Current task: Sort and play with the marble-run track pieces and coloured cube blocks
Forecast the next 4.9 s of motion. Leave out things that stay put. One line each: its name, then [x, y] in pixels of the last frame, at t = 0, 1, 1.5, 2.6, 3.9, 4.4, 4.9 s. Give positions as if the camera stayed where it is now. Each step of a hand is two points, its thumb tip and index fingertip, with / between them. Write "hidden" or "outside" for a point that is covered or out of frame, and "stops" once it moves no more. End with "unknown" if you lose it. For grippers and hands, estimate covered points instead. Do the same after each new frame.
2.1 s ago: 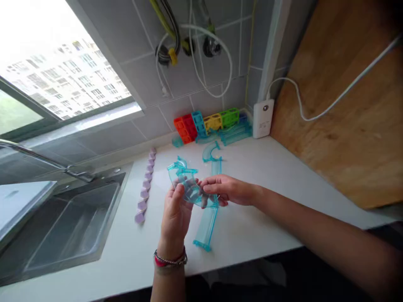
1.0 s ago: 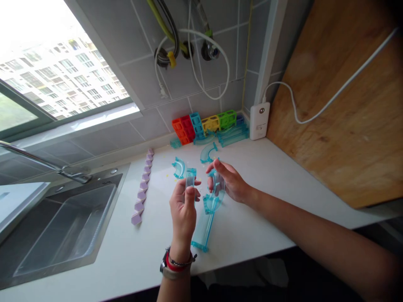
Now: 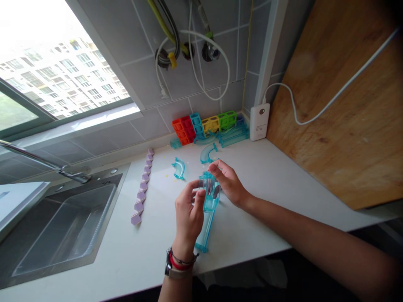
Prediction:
curved clear blue track piece: [204, 186] [211, 173] [209, 175] [195, 171] [197, 180] [201, 179] [203, 132]
curved clear blue track piece: [213, 185] [218, 176] [216, 178] [199, 178] [199, 187] [203, 182] [205, 138]
left hand: [204, 188]/[205, 183] [205, 190]/[205, 180] [206, 194]/[209, 187] [171, 181]/[189, 177] [183, 185]/[174, 176] [190, 191]/[177, 175] [183, 188]/[186, 185]
right hand: [210, 165]/[210, 171] [234, 142]/[220, 159] [229, 146]/[211, 163] [216, 155]/[205, 171] [200, 189]/[198, 168] [200, 193]/[193, 182] [205, 131]/[203, 125]

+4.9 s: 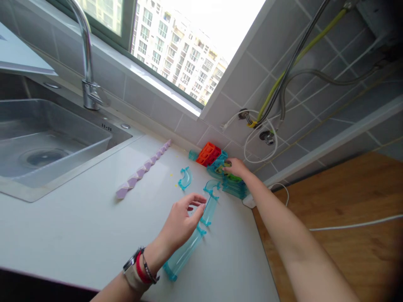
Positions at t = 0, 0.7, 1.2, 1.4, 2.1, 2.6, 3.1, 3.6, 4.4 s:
straight clear blue track piece: [185, 253] [185, 253] [185, 253] [185, 253] [185, 253] [185, 253] [187, 251] [195, 213] [189, 207]
left hand: [207, 205]/[209, 204] [207, 204]/[209, 206] [206, 203]/[208, 206] [206, 203]/[208, 206] [205, 201]/[207, 204] [206, 213]/[206, 212] [191, 239]/[191, 236] [204, 202]/[199, 201] [183, 180]/[206, 193]
right hand: [224, 169]/[224, 163] [219, 170]/[219, 163] [222, 168]/[221, 167] [222, 167]/[221, 167] [225, 170]/[226, 165] [225, 201]/[221, 200] [211, 206]/[216, 195] [214, 202]/[216, 195] [228, 201]/[221, 198]

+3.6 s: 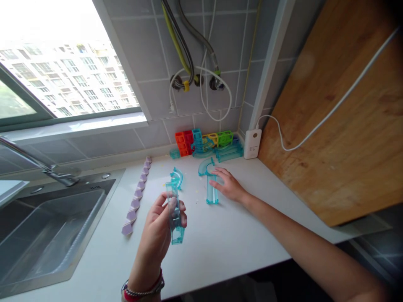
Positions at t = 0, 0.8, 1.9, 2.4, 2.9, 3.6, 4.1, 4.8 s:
straight clear blue track piece: [174, 213] [161, 216] [160, 212] [162, 212] [166, 213] [196, 219] [204, 229] [205, 230]
straight clear blue track piece: [212, 190] [212, 190] [231, 196] [241, 194] [238, 197] [217, 218] [215, 224] [217, 226]
left hand: [177, 199]/[177, 199] [143, 197]/[172, 192] [144, 203]/[159, 198] [146, 201]/[163, 198] [152, 198]/[169, 197] [197, 194]/[206, 203] [205, 200]/[208, 208] [202, 197]/[215, 205]
right hand: [211, 182]/[210, 174] [217, 174]/[213, 174] [212, 183]/[218, 186] [222, 183]/[219, 177] [216, 180]/[221, 181] [212, 186]/[204, 186] [212, 189]/[198, 187] [207, 191]/[199, 193]

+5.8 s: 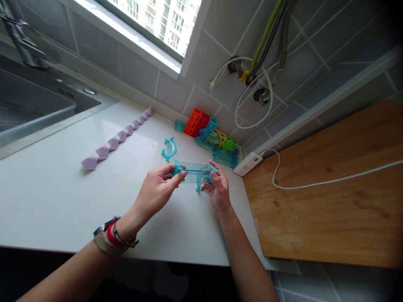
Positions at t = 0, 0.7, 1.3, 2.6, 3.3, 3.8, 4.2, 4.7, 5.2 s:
straight clear blue track piece: [194, 170] [193, 170] [215, 164] [220, 159] [219, 157] [219, 158] stops
straight clear blue track piece: [194, 176] [193, 175] [217, 168] [220, 164] [219, 162] [219, 162] [218, 162] [219, 163] [220, 165]
left hand: [188, 174]/[188, 172] [187, 170]/[185, 174] [189, 171]/[192, 171] [198, 187]/[200, 195] [199, 188]/[201, 195] [199, 189]/[201, 196] stops
right hand: [213, 171]/[211, 162] [208, 173]/[220, 160] [217, 171]/[223, 159] [227, 167]/[224, 159] [225, 165]/[224, 157] [219, 166]/[224, 156] [217, 166]/[223, 155] [219, 165]/[221, 157] [220, 166]/[220, 160]

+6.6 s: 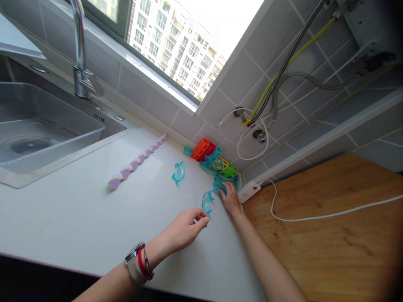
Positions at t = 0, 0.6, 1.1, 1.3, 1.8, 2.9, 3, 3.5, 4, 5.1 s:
curved clear blue track piece: [207, 201] [207, 201] [213, 187] [204, 173] [180, 168] [225, 206] [225, 206] [227, 206] [221, 206] [219, 209]
small curved clear blue track piece: [179, 173] [179, 173] [179, 173] [179, 173] [179, 173] [203, 204] [203, 201] [191, 198] [190, 197] [200, 190]
left hand: [210, 218]/[210, 224] [210, 218]/[210, 223] [200, 200]/[201, 203] [193, 192]/[193, 194] [191, 198]/[190, 198] [200, 213]/[202, 198] [200, 212]/[201, 197] [195, 200]/[185, 192] [191, 190]/[186, 188] [194, 196]/[190, 195]
right hand: [220, 189]/[221, 183] [210, 204]/[211, 195] [210, 187]/[209, 177] [200, 175]/[198, 166] [177, 171]/[173, 168] [210, 205]/[204, 197] [211, 205]/[205, 197] [212, 204]/[206, 198] [208, 205]/[206, 192] [206, 206]/[200, 206]

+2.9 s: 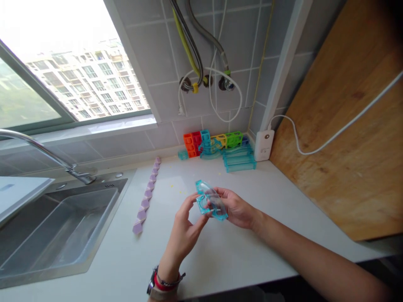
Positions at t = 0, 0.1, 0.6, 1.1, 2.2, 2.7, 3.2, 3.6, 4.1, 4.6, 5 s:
curved clear blue track piece: [213, 199] [214, 198] [214, 198] [212, 200] [211, 204] [210, 207] [208, 208] [209, 204] [210, 195] [216, 194] [216, 194]
small curved clear blue track piece: [203, 204] [202, 202] [191, 206] [190, 205] [185, 198] [189, 199] [192, 200] [200, 198] [203, 194] [208, 193] [207, 192]
left hand: [209, 211]/[205, 196] [208, 211]/[203, 195] [196, 204]/[186, 202] [186, 199]/[186, 198] [184, 207]/[180, 209] [188, 209]/[183, 211] [191, 209]/[187, 212] [195, 210]/[191, 213] [191, 202]/[197, 203] [213, 217]/[205, 203] [213, 217]/[201, 202]
right hand: [211, 200]/[205, 194] [212, 199]/[206, 193] [211, 198]/[208, 193] [210, 200]/[208, 186] [209, 202]/[207, 205] [207, 207]/[204, 209] [206, 205]/[200, 206] [206, 204]/[201, 203] [211, 194]/[211, 197] [216, 189]/[215, 193] [215, 189]/[215, 193]

